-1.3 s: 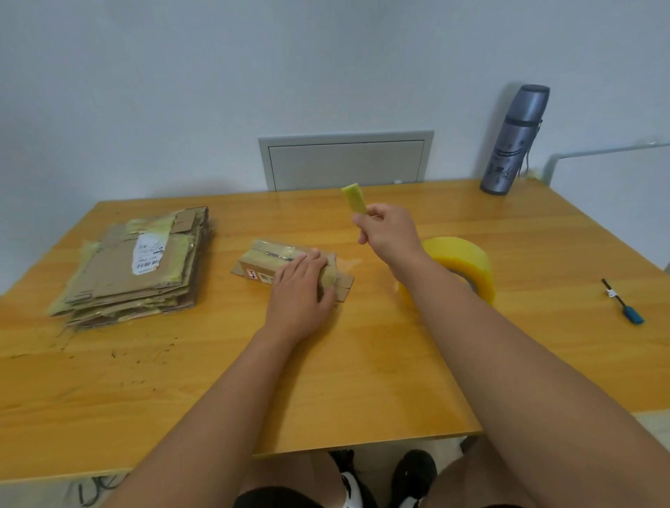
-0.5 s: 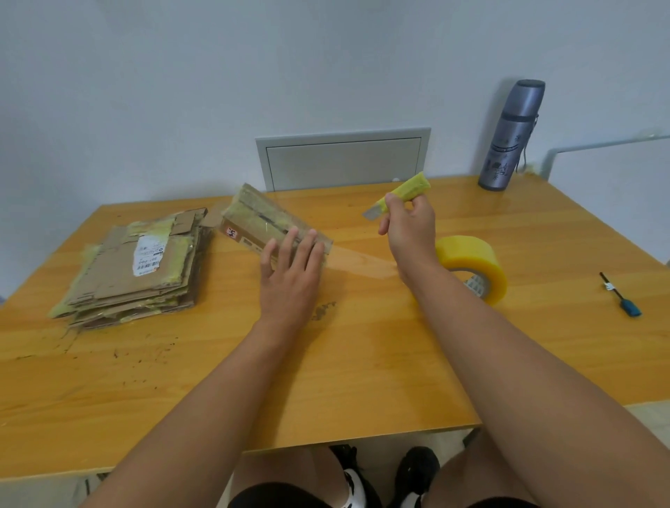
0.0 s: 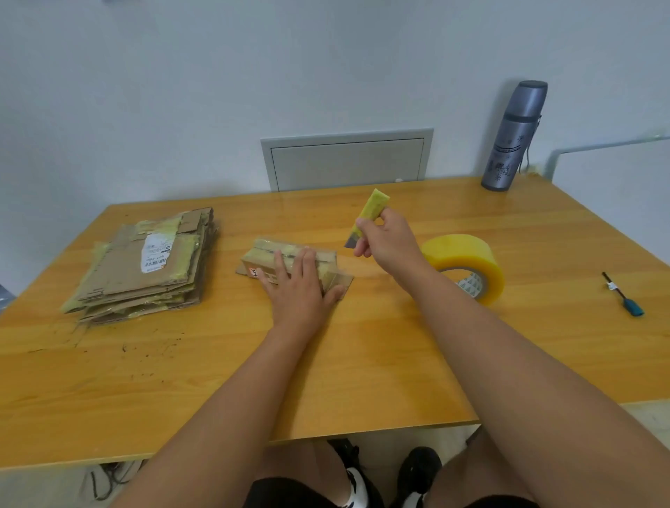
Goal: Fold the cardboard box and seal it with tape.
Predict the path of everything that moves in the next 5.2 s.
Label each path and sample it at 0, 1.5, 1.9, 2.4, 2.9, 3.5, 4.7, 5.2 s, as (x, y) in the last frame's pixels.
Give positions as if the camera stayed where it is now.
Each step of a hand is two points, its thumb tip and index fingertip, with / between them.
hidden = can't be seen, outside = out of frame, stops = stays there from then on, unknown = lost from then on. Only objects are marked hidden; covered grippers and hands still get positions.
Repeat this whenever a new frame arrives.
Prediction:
yellow utility knife: (367, 217) (358, 239) (359, 238) (361, 247) (365, 260) (357, 297) (336, 231) (325, 244)
left hand: (340, 283)/(311, 251) (329, 282)/(317, 257) (328, 281)/(327, 257) (328, 283)/(325, 258) (321, 271)/(329, 253) (326, 261)/(325, 255) (321, 269)/(315, 260) (305, 277)/(302, 256)
right hand: (360, 219)/(359, 228) (356, 232)/(354, 252) (352, 235)/(355, 248) (356, 247)/(358, 244) (369, 269)/(357, 257) (360, 304)/(348, 289) (329, 265)/(326, 249) (310, 270)/(318, 261)

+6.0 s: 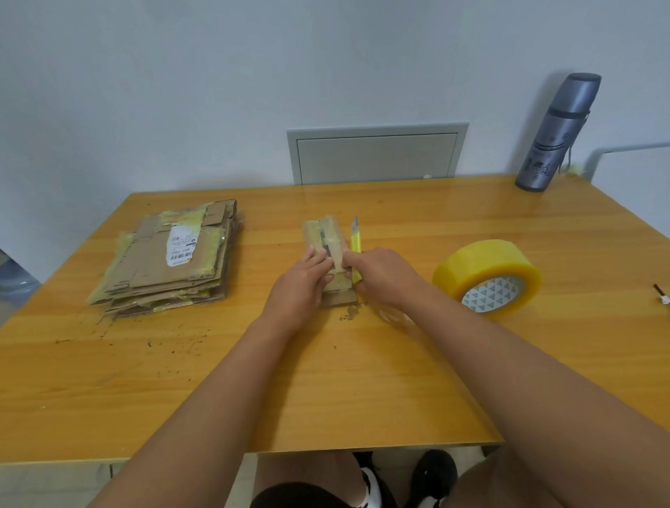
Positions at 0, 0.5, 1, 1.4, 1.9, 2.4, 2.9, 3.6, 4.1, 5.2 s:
small cardboard box: (329, 257) (330, 257) (351, 260) (365, 246) (356, 258) stops
roll of yellowish packing tape: (487, 280) (487, 280) (481, 294) (511, 259) (490, 260) (456, 243) (460, 257) (435, 274) stops
yellow utility knife: (356, 248) (356, 243) (461, 219) (508, 178) (498, 177) (487, 179) (475, 191) (442, 207) (432, 210) (468, 220)
left hand: (327, 274)/(331, 256) (329, 275)/(332, 253) (323, 285)/(349, 252) (391, 284)/(394, 251) (424, 289)/(436, 276) (393, 276)/(395, 277) (330, 267)/(336, 271) (315, 257)/(317, 261) (315, 265)/(317, 268) (366, 297)/(358, 271)
right hand: (360, 276)/(349, 266) (357, 274)/(352, 263) (429, 260)/(443, 243) (464, 220)/(479, 203) (456, 221)/(469, 206) (451, 190)/(454, 192) (434, 217)/(449, 213) (404, 233)/(418, 225) (387, 246)/(407, 223) (415, 244)/(440, 225)

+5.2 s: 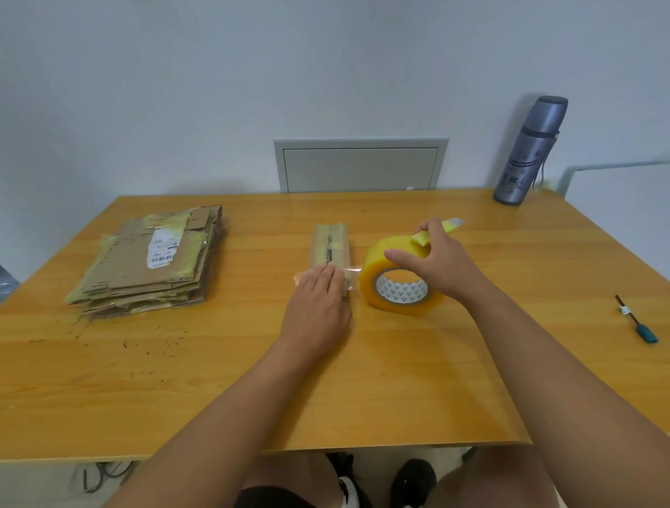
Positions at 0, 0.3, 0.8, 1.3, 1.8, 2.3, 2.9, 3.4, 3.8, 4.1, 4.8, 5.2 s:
roll of yellowish packing tape: (402, 277) (448, 284) (444, 285) (437, 283) (437, 283) (437, 283) (437, 283) (450, 289) (417, 266) (415, 272) (410, 266) (418, 278)
yellow utility knife: (437, 230) (448, 225) (437, 221) (363, 214) (381, 216) (368, 236) (373, 216) (428, 225) (426, 224) (443, 234) (441, 220) (434, 231)
left hand: (341, 303)/(335, 278) (340, 299)/(333, 273) (330, 287)/(328, 261) (331, 297)/(332, 268) (332, 298)/(339, 268) (329, 299)/(339, 266) (331, 299)/(340, 268) (331, 298)/(340, 267) (332, 296)/(340, 267) (331, 297)/(337, 271) (373, 264)/(375, 276) (368, 276)/(376, 287)
right hand: (386, 251)/(412, 235) (402, 262)/(425, 233) (403, 259)/(421, 244) (342, 223)/(356, 230) (368, 218)/(368, 233) (356, 237)/(364, 252) (359, 214)/(357, 213) (407, 247)/(414, 224) (405, 240)/(415, 221) (414, 256)/(429, 238) (412, 241)/(429, 222) (400, 241)/(420, 220)

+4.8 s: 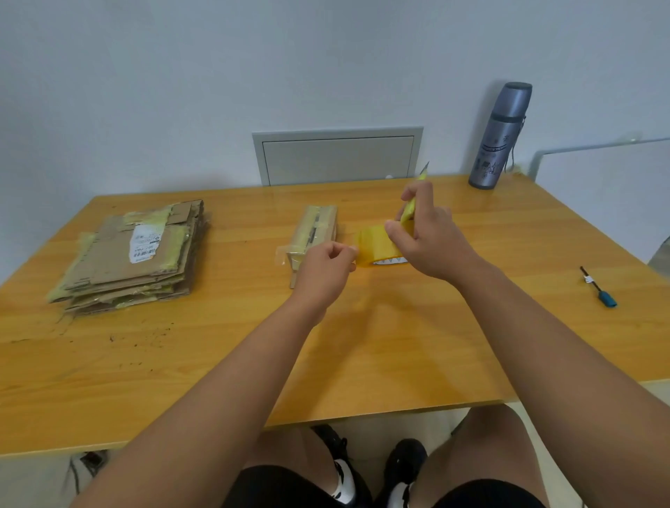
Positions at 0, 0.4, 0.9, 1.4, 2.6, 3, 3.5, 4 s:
small cardboard box: (313, 238) (313, 238) (313, 238) (313, 238) (316, 244) (316, 246) (319, 250) (321, 248)
roll of yellowish packing tape: (387, 244) (395, 254) (412, 277) (428, 279) (470, 266) stops
yellow utility knife: (414, 199) (407, 209) (420, 223) (445, 230) (401, 216) (356, 234) (357, 243) (369, 241)
left hand: (353, 246)/(355, 258) (349, 258)/(357, 268) (329, 269)/(342, 275) (330, 272)/(331, 288) (307, 260)/(305, 246) (305, 249)/(298, 259) (302, 254)/(294, 240) (324, 268)/(323, 256)
right hand: (388, 221)/(403, 201) (377, 221)/(395, 200) (395, 234)/(411, 231) (416, 241)/(435, 230) (390, 245)/(389, 220) (326, 248)/(350, 233) (333, 254)/(352, 242) (348, 259)/(354, 244)

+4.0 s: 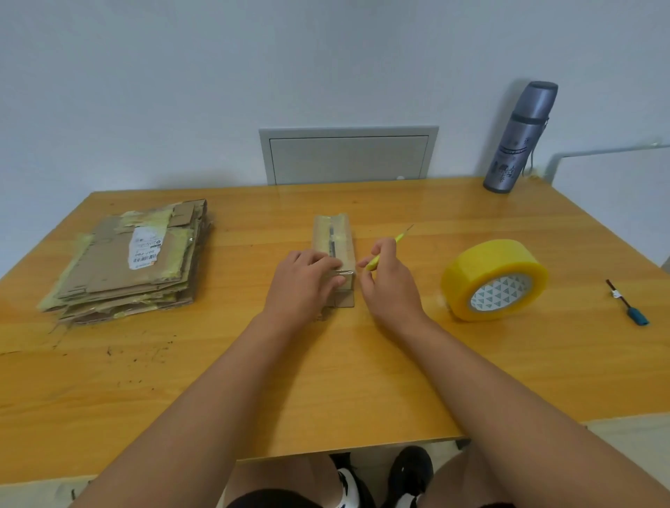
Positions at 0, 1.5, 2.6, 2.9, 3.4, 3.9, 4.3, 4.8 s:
small cardboard box: (334, 256) (333, 256) (334, 258) (333, 258) (334, 258) (329, 257) (308, 260) (309, 260)
yellow utility knife: (387, 250) (357, 247) (365, 238) (366, 248) (365, 247) (367, 246) (338, 250) (341, 247)
left hand: (337, 277)/(336, 264) (331, 278)/(339, 261) (331, 279)/(339, 261) (329, 279)/(338, 262) (328, 277)/(329, 260) (318, 276)/(321, 261) (300, 285)/(299, 273) (294, 275)/(299, 264)
right hand: (364, 268)/(370, 253) (361, 276)/(348, 257) (363, 268)/(354, 244) (346, 278)/(351, 256) (361, 279)/(354, 259) (356, 274)/(349, 252) (329, 279)/(326, 259) (324, 273)/(329, 257)

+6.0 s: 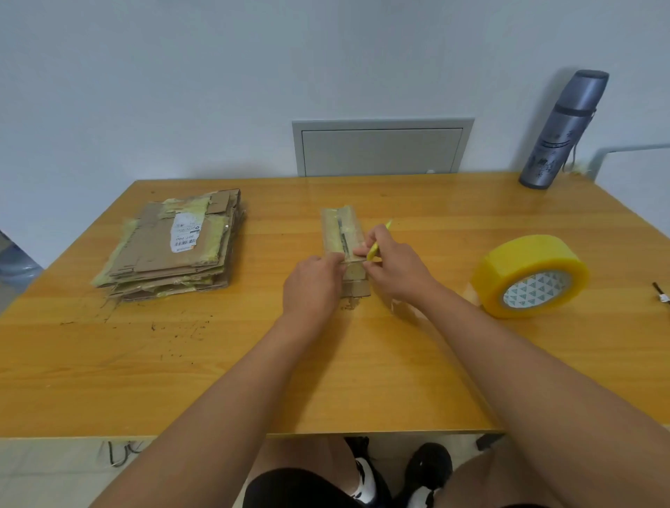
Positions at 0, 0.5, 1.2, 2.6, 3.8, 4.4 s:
small cardboard box: (345, 247) (345, 243) (341, 251) (343, 261) (376, 256) (384, 260)
roll of yellowish packing tape: (530, 277) (530, 277) (530, 277) (530, 277) (520, 290) (505, 296)
yellow utility knife: (379, 240) (373, 235) (390, 219) (375, 244) (521, 208) (529, 222)
left hand: (342, 261)/(342, 249) (331, 266)/(326, 260) (294, 263)/(303, 260) (335, 280)/(334, 267) (368, 278)/(357, 261) (427, 305)/(432, 292)
right hand: (366, 262)/(370, 250) (354, 263)/(362, 249) (379, 247)/(377, 232) (354, 280)/(361, 261) (483, 247)/(493, 222) (477, 263)/(500, 235)

